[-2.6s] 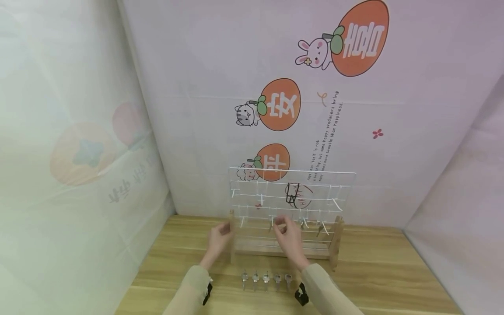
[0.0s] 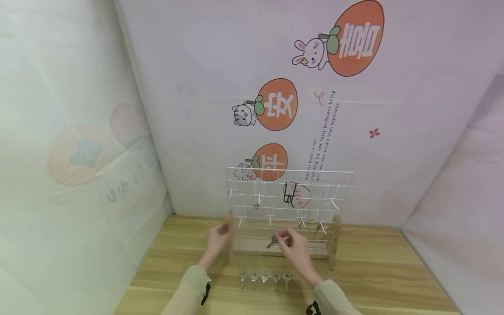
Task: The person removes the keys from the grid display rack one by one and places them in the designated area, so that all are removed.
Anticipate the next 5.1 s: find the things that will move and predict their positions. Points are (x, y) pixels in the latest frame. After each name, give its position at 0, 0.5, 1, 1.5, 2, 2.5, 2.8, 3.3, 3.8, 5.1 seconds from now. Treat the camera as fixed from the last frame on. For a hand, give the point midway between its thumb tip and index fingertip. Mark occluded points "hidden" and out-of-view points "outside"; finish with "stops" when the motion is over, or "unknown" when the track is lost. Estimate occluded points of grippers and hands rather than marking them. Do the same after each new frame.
silver key with ring: (272, 241) (283, 250) (293, 262) (297, 273) (299, 280) stops
right hand: (281, 238) (291, 248) (299, 258) (303, 267) (303, 273) stops

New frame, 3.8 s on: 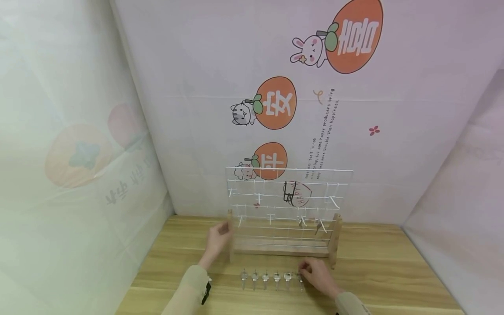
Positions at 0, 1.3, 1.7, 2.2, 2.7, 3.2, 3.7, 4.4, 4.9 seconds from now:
silver key with ring: (300, 222) (300, 222) (300, 222) (300, 223) (300, 225) (300, 227) (302, 232) (300, 234) (302, 237)
right hand: (304, 270) (310, 231) (308, 226) (308, 223) (307, 223) (308, 225) (308, 227) (309, 230) (312, 232)

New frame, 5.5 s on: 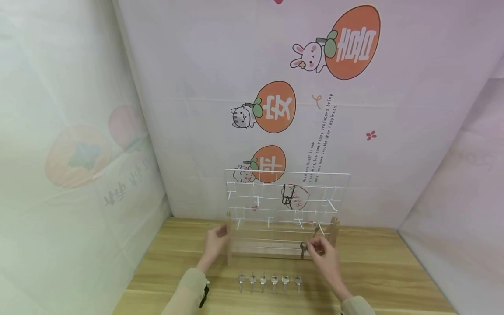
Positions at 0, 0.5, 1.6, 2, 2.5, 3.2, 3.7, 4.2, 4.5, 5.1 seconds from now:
silver key with ring: (303, 249) (310, 262) (309, 282) stops
right hand: (313, 244) (318, 257) (317, 275) (317, 276) (316, 278) (317, 278) (317, 278) (319, 271) (322, 261) (329, 236)

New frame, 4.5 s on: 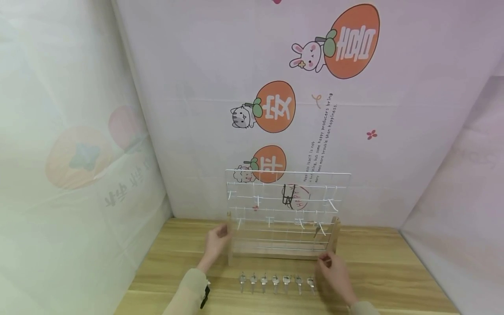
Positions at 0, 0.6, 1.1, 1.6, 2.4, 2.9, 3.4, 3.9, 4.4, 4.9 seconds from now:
silver key with ring: (317, 230) (317, 230) (317, 230) (317, 230) (319, 231) (321, 235) (320, 239) (323, 242) (325, 247) (327, 260)
right hand: (323, 261) (330, 236) (329, 228) (328, 227) (328, 230) (329, 233) (331, 236) (333, 237) (335, 242) (333, 253)

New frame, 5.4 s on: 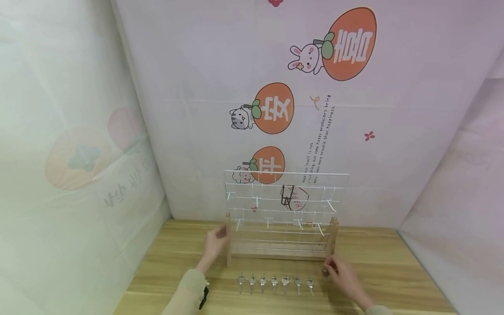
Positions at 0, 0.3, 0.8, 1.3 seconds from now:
silver key with ring: (325, 274) (323, 279) (320, 283) (319, 284)
right hand: (330, 267) (327, 272) (325, 276) (322, 275)

